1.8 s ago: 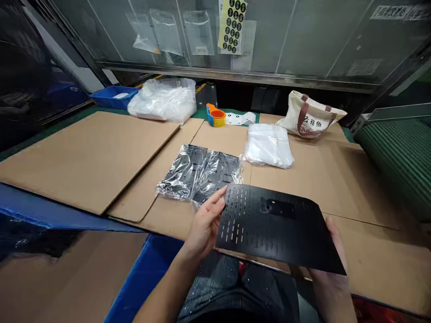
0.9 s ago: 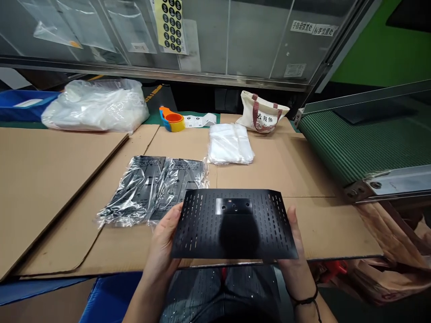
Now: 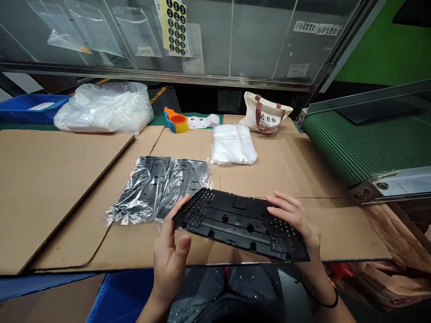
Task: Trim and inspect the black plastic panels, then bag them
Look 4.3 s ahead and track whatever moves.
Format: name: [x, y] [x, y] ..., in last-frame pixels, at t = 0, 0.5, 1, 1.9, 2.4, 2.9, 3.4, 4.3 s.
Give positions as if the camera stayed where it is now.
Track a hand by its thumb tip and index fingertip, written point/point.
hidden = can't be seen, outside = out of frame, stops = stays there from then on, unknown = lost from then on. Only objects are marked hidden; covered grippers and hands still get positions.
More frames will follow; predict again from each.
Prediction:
black perforated plastic panel: [239, 224] [234, 212] [237, 210] [241, 211] [237, 214] [230, 215] [274, 157] [277, 161]
left hand: [185, 227]/[186, 199] [194, 231]/[174, 212] [196, 231]/[176, 209] [200, 237]/[175, 210] [193, 231]/[176, 204] [190, 230]/[165, 206] [206, 167]/[212, 144] [232, 148]/[234, 156]
right hand: [276, 224]/[268, 211] [272, 217]/[292, 190] [269, 215]/[294, 185] [266, 217]/[278, 187] [266, 219]/[273, 194] [266, 232]/[265, 211] [279, 182]/[279, 180] [280, 180]/[280, 175]

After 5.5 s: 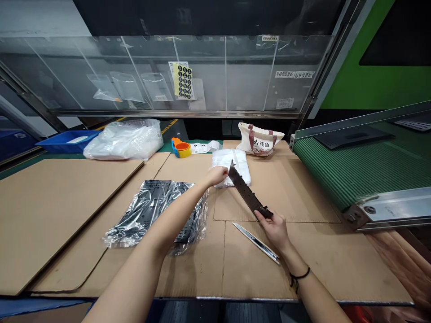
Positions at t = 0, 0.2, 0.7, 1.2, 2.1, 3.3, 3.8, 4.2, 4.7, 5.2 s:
black perforated plastic panel: [248, 193] [248, 193] [257, 188] [249, 193] [249, 216] [230, 211] [247, 208] [216, 216] [197, 224] [239, 204]
clear plastic bag: [230, 168] [230, 168] [230, 168] [230, 168] [231, 180] [218, 202] [241, 207] [218, 213] [200, 225] [240, 204]
left hand: [231, 175]/[229, 173] [231, 170]/[229, 169] [231, 165]/[229, 164] [231, 166]/[229, 165] [227, 182]/[228, 182] [233, 221]/[240, 205] [234, 258]/[244, 233] [222, 269]/[228, 252] [209, 250]/[224, 234] [213, 251]/[213, 221]
right hand: [256, 212]/[258, 217] [254, 210]/[256, 216] [261, 208]/[260, 210] [254, 211]/[254, 216] [262, 228]/[262, 222] [234, 242]/[234, 231] [245, 245]/[244, 235] [233, 252]/[225, 237] [223, 261]/[210, 244] [237, 270]/[239, 249]

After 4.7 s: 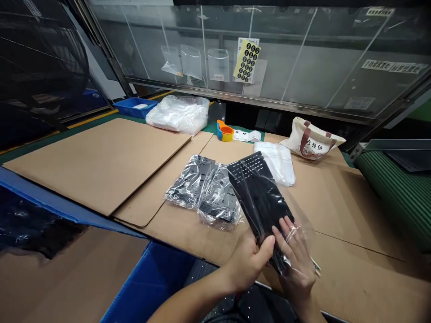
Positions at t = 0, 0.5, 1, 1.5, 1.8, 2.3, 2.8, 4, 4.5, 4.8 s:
black perforated plastic panel: [263, 208] [314, 202] [299, 231] [248, 202] [222, 191] [224, 190] [225, 186] [228, 189] stops
black perforated plastic panel: [412, 160] [412, 160] [412, 160] [412, 160] [412, 160] [412, 160] [412, 160] [296, 203] [247, 238] [246, 243]
silver utility knife: [315, 266] [315, 266] [315, 266] [315, 266] [315, 266] [315, 266] [315, 266] [315, 266] [293, 235] [299, 226]
clear plastic bag: [266, 210] [314, 202] [302, 229] [249, 202] [223, 194] [225, 192] stops
left hand: [276, 236]/[286, 226] [275, 238]/[276, 211] [275, 244]/[263, 201] [231, 201]/[229, 208] [208, 184]/[207, 187] [232, 200]/[225, 183] [233, 201]/[228, 183] [246, 232]/[253, 219] [251, 216]/[261, 217] [250, 219]/[262, 217]
right hand: [278, 250]/[273, 231] [292, 263]/[294, 245] [307, 245]/[302, 247] [284, 238]/[277, 230] [280, 241]/[272, 236] [281, 241]/[272, 237] [340, 214]/[336, 205] [320, 237]/[315, 229] [293, 239]/[293, 239] [301, 233]/[288, 223]

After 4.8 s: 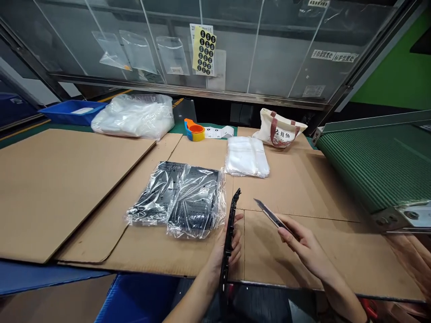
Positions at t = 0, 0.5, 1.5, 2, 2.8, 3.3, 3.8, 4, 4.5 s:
black perforated plastic panel: [229, 247] [229, 252] [229, 254] [237, 253] [251, 235] [256, 239] [261, 236] [260, 238] [252, 232]
silver utility knife: [275, 219] [261, 210] [259, 211] [286, 211] hidden hidden hidden hidden hidden
left hand: [229, 221]/[242, 216] [229, 222]/[244, 219] [230, 220]/[244, 219] [235, 220]/[242, 218] [237, 248]/[238, 232] [205, 225]/[222, 224] [201, 224]/[218, 221] [201, 224]/[213, 224] [202, 223]/[197, 211]
right hand: [277, 226]/[266, 217] [270, 217]/[256, 206] [269, 221]/[257, 209] [282, 220]/[276, 208] [293, 230]/[283, 226] [303, 226]/[285, 224] [313, 224]/[289, 220] [314, 227]/[293, 225] [288, 244]/[280, 234]

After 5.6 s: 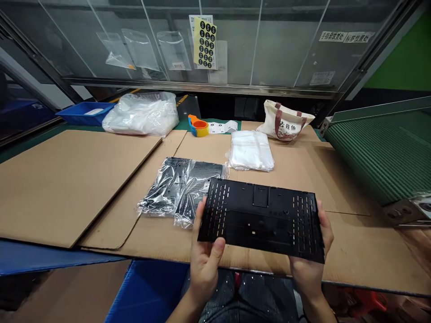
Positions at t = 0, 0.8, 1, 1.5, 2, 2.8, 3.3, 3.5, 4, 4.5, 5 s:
black perforated plastic panel: [261, 218] [259, 218] [258, 219] [246, 217] [248, 218] [298, 165] [297, 166] [298, 167] [285, 171] [277, 173] [273, 174]
left hand: [217, 234]/[196, 207] [216, 229]/[201, 201] [215, 228]/[200, 201] [209, 227]/[195, 200] [184, 229]/[192, 188] [243, 166]/[240, 164] [246, 165]/[245, 163] [247, 166]/[244, 162] [248, 160]/[245, 156] stops
right hand: [282, 234]/[322, 211] [280, 235]/[314, 210] [279, 235]/[312, 210] [279, 235]/[298, 210] [277, 233]/[275, 224] [313, 180]/[308, 180] [312, 182]/[308, 180] [313, 183]/[308, 180] [295, 188]/[293, 186] [287, 193]/[285, 196] [283, 193]/[282, 197]

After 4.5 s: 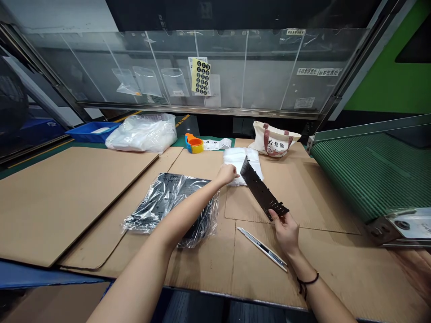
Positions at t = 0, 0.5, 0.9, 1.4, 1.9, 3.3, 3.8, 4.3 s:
black perforated plastic panel: [263, 189] [259, 190] [260, 190] [259, 191] [263, 191] hidden hidden [245, 219]
clear plastic bag: [240, 167] [240, 166] [241, 167] [241, 166] [240, 166] [237, 175] [235, 193] [230, 200]
left hand: [239, 175]/[236, 172] [239, 173]/[236, 171] [239, 173]/[236, 171] [239, 172]/[236, 170] [236, 158]/[234, 159] [236, 181]/[236, 181] [253, 197]/[247, 195] [255, 211]/[253, 202]

